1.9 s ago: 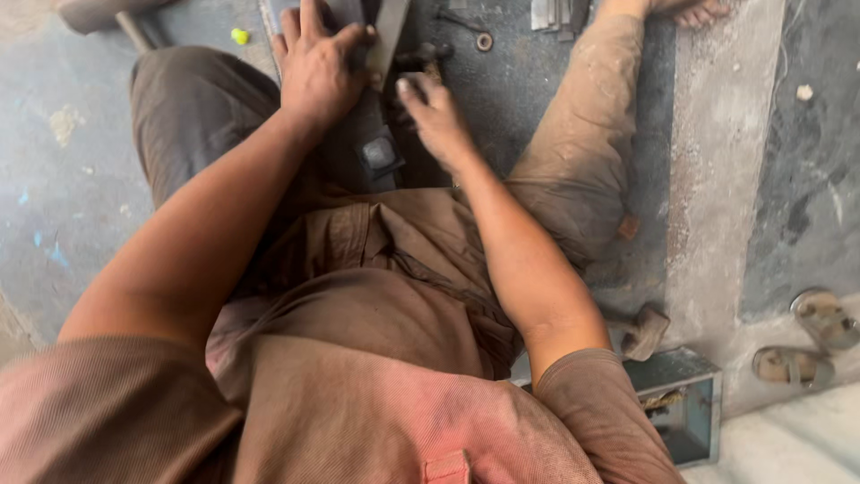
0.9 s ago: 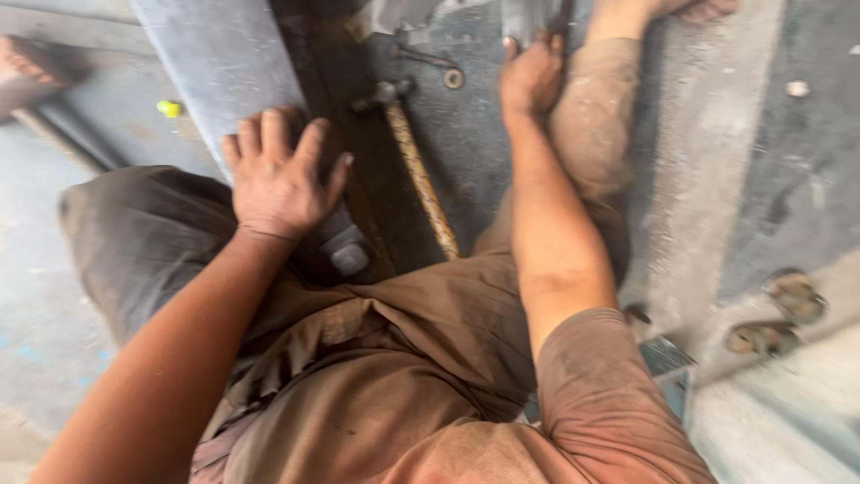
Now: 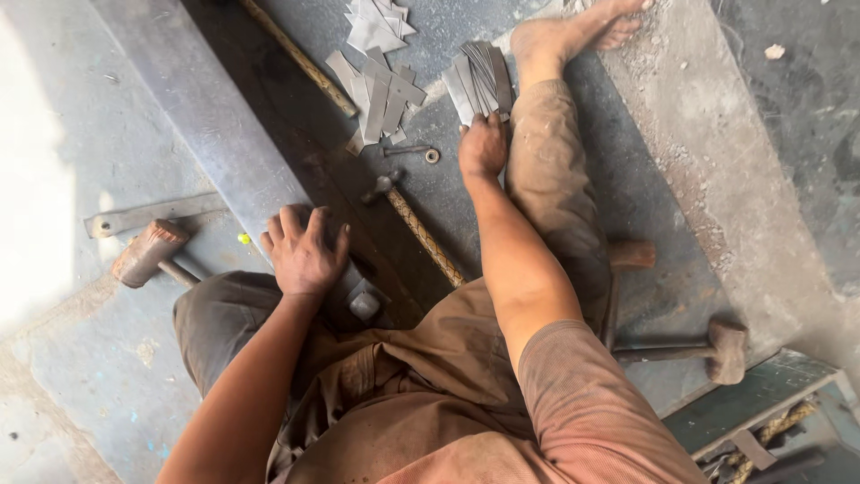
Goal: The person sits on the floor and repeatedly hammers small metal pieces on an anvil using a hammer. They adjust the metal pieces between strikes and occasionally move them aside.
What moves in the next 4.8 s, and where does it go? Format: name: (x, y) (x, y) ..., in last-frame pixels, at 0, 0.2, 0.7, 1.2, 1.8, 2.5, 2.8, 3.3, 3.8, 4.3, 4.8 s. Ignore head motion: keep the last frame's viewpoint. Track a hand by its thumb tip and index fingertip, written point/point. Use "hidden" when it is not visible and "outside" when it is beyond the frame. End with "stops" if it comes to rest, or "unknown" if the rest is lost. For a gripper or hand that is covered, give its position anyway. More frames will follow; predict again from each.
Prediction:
small steel flatter block with domed top: (363, 304) (363, 304) (363, 304) (363, 304) (363, 304) (363, 304) (363, 304) (365, 308) (360, 305) (233, 185) (241, 191)
thin rectangular metal strip: hidden hidden (461, 87) (376, 213) (355, 220) (349, 206) (341, 218) (320, 199) (287, 198) (298, 198) (301, 206)
left hand: (346, 228)/(326, 210) (346, 232)/(326, 214) (344, 222)/(321, 200) (357, 226)/(349, 200) (342, 241)/(328, 226) (310, 232)/(303, 210) (317, 229)/(297, 210) (371, 307)/(364, 253) (378, 295)/(365, 261) (277, 180)/(245, 157) (279, 184)/(242, 165)
right hand: (462, 121)/(477, 115) (470, 115)/(482, 111) (438, 119)/(453, 115) (396, 237)/(395, 223) (365, 223)/(375, 216) (359, 207)/(381, 205) (351, 223)/(368, 219) (332, 224)/(336, 226) (326, 200)/(354, 193) (420, 251)/(428, 243) (394, 234)/(400, 242)

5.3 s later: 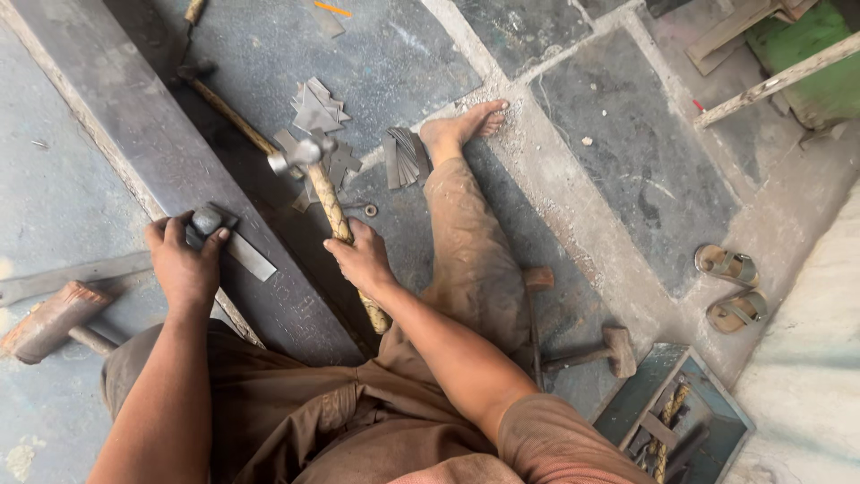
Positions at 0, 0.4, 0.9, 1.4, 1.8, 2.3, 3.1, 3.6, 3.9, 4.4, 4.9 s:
ball-peen hammer with yellow wrapped handle: (332, 215) (307, 264) (340, 173) (275, 202) (289, 251) (455, 240) (334, 261) (348, 278) (355, 281) (367, 285) (367, 285)
small steel flatter block with domed top: (210, 223) (206, 225) (204, 229) (205, 228) (219, 249) (245, 269) (256, 276) (310, 346) (334, 363) stops
thin rectangular metal strip: (245, 253) (245, 254) (253, 258) (252, 254) (258, 260) (239, 253) (229, 246) (238, 258) (237, 258) (379, 215) (395, 177)
left hand: (229, 224)/(190, 206) (226, 227)/(191, 208) (233, 237)/(197, 214) (235, 239)/(200, 216) (249, 254)/(216, 227) (261, 279)/(236, 250) (279, 289)/(244, 267) (299, 334)/(268, 313) (246, 289)/(233, 263) (278, 258)/(260, 237) (282, 271)/(264, 250)
right hand: (322, 239)/(332, 240) (267, 295)/(278, 288) (308, 245)/(320, 225) (303, 251)/(308, 228) (333, 263)/(340, 254) (366, 257)/(376, 253) (369, 278)/(363, 251) (359, 289)/(365, 277) (273, 275)/(293, 254) (361, 231)/(359, 233) (406, 176)/(413, 180)

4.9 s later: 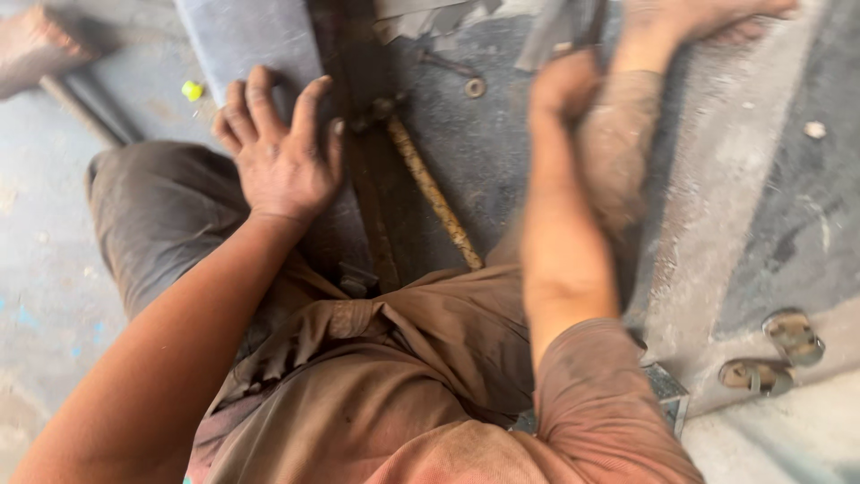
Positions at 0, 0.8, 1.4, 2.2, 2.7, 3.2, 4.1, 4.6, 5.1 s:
ball-peen hammer with yellow wrapped handle: (429, 186) (429, 186) (429, 186) (429, 186) (429, 186) (429, 186) (429, 186) (415, 175) (401, 165)
small steel flatter block with domed top: (355, 282) (355, 282) (355, 282) (355, 282) (359, 280) (238, 133) (251, 38) (263, 37) (255, 33)
thin rectangular metal strip: hidden (439, 90) (390, 167) (395, 138) (328, 94) (295, 60) stops
left hand: (333, 127)/(320, 87) (342, 106)/(314, 56) (375, 182)/(355, 150) (365, 218)/(353, 158) (353, 273)/(379, 251) (280, 150)/(264, 87) (282, 57)/outside (307, 66)/outside (307, 61)/outside
right hand: (559, 43)/(565, 54) (474, 100)/(476, 101) (413, 164)/(432, 158) (427, 141)/(415, 152) (337, 146)/(345, 109) (315, 124)/(327, 74) (309, 123)/(318, 56) (364, 103)/(405, 63) (432, 175)/(439, 152)

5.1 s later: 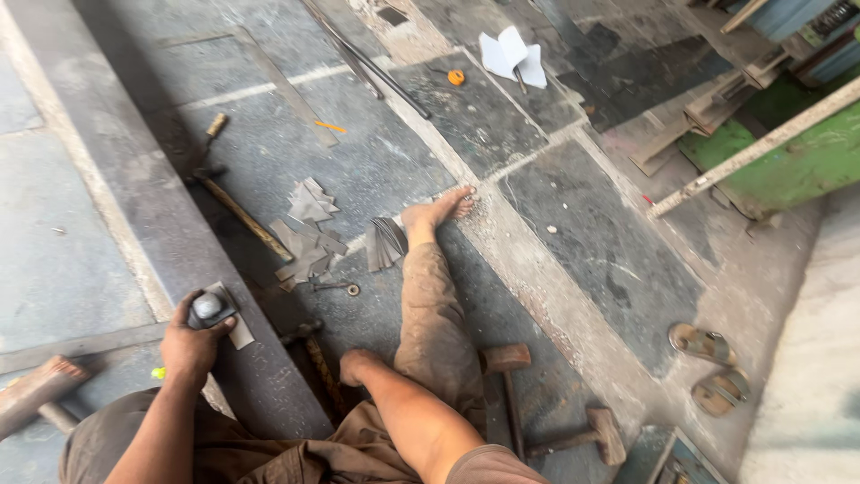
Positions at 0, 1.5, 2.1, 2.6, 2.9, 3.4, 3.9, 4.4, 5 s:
ball-peen hammer with yellow wrapped handle: (322, 370) (325, 364) (320, 280) (315, 382) (316, 366) (304, 398) (301, 395) (275, 315) (254, 299)
small steel flatter block with domed top: (208, 308) (208, 302) (208, 304) (209, 302) (207, 303) (207, 303) (164, 297) (211, 297) (201, 300)
left hand: (239, 318)/(202, 287) (236, 314)/(208, 285) (235, 317)/(208, 287) (238, 310)/(206, 280) (233, 303)/(202, 283) (229, 305)/(200, 282) (202, 293)/(159, 281) (230, 311)/(198, 288) (228, 313)/(194, 293)
right hand: (352, 375)/(351, 360) (323, 359)/(312, 342) (316, 308)/(337, 269) (269, 401)/(267, 397) (275, 389)/(271, 386) (262, 413)/(258, 412) (269, 404)/(265, 403) (289, 357)/(295, 339) (299, 336)/(305, 308)

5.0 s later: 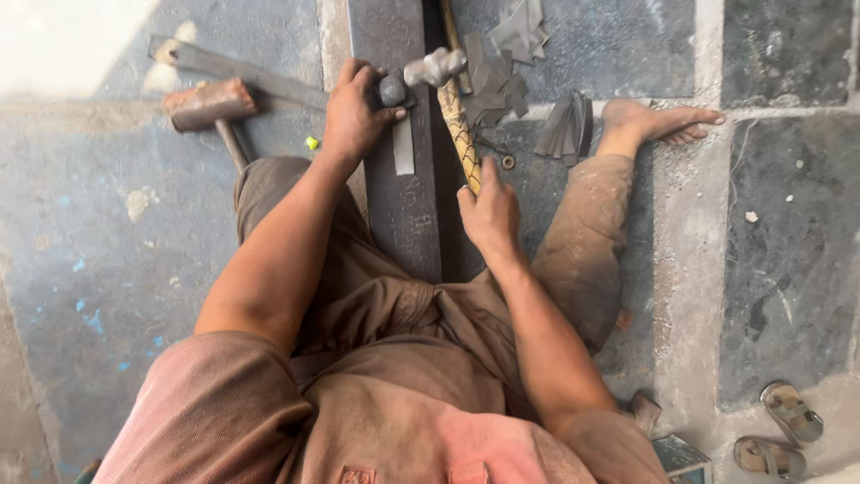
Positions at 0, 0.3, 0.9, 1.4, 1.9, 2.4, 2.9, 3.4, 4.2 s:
ball-peen hammer with yellow wrapped handle: (458, 132) (694, 171) (696, 206) (509, 188) (482, 219) (505, 235) stops
small steel flatter block with domed top: (392, 91) (398, 124) (404, 159) (402, 164) (411, 258) (411, 258) (411, 258) (411, 258) hidden
thin rectangular metal strip: (403, 138) (403, 133) (403, 128) (404, 131) (407, 137) (419, 178) (462, 189) (496, 196) (490, 193)
left hand: (406, 118)/(385, 76) (403, 141)/(386, 102) (406, 172)/(389, 132) (401, 193)/(389, 154) (401, 187)/(401, 159) (413, 200)/(418, 190) (429, 189)/(448, 164) (474, 181)/(466, 180) (455, 207)/(445, 212)
right hand: (460, 183)/(479, 157) (540, 191)/(554, 192) (561, 218)/(581, 216) (489, 222)/(498, 208) (454, 223)/(469, 216) (411, 211)/(414, 196) (454, 197)/(459, 194) (494, 204)/(504, 208) (497, 202)/(486, 205)

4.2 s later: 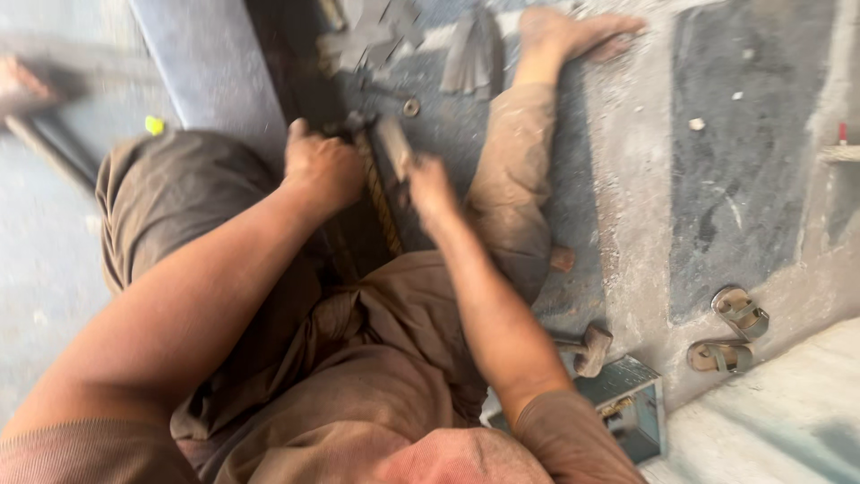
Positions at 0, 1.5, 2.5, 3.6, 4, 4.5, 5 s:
thin rectangular metal strip: hidden (454, 71) (407, 174) (435, 173) (421, 171) (429, 173) (413, 176)
left hand: (347, 171)/(339, 177) (369, 112)/(378, 59) (395, 200)/(397, 155) (406, 167)/(398, 154) (417, 193)/(392, 167) (421, 190)/(385, 160) (385, 175)/(388, 162)
right hand: (404, 154)/(394, 158) (473, 89)/(476, 91) (433, 178)/(428, 183) (465, 164)/(469, 167) (419, 183)/(449, 168) (423, 181)/(454, 171) (438, 173)/(447, 171)

